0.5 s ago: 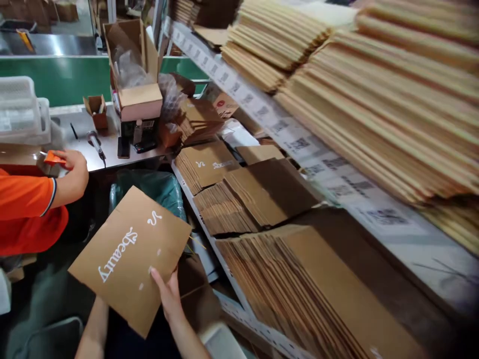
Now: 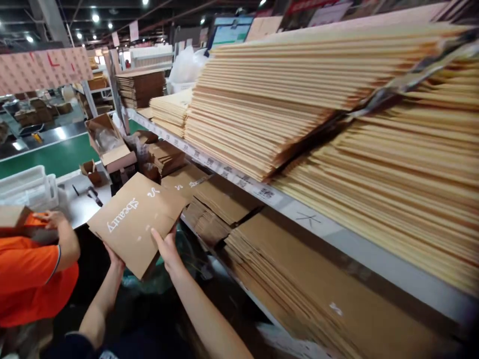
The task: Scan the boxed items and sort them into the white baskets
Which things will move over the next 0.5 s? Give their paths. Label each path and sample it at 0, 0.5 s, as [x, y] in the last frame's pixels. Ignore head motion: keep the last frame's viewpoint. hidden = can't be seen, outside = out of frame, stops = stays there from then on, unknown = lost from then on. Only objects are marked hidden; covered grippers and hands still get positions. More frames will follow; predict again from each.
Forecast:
bundle of flat cardboard boxes: [147, 236] [153, 192]

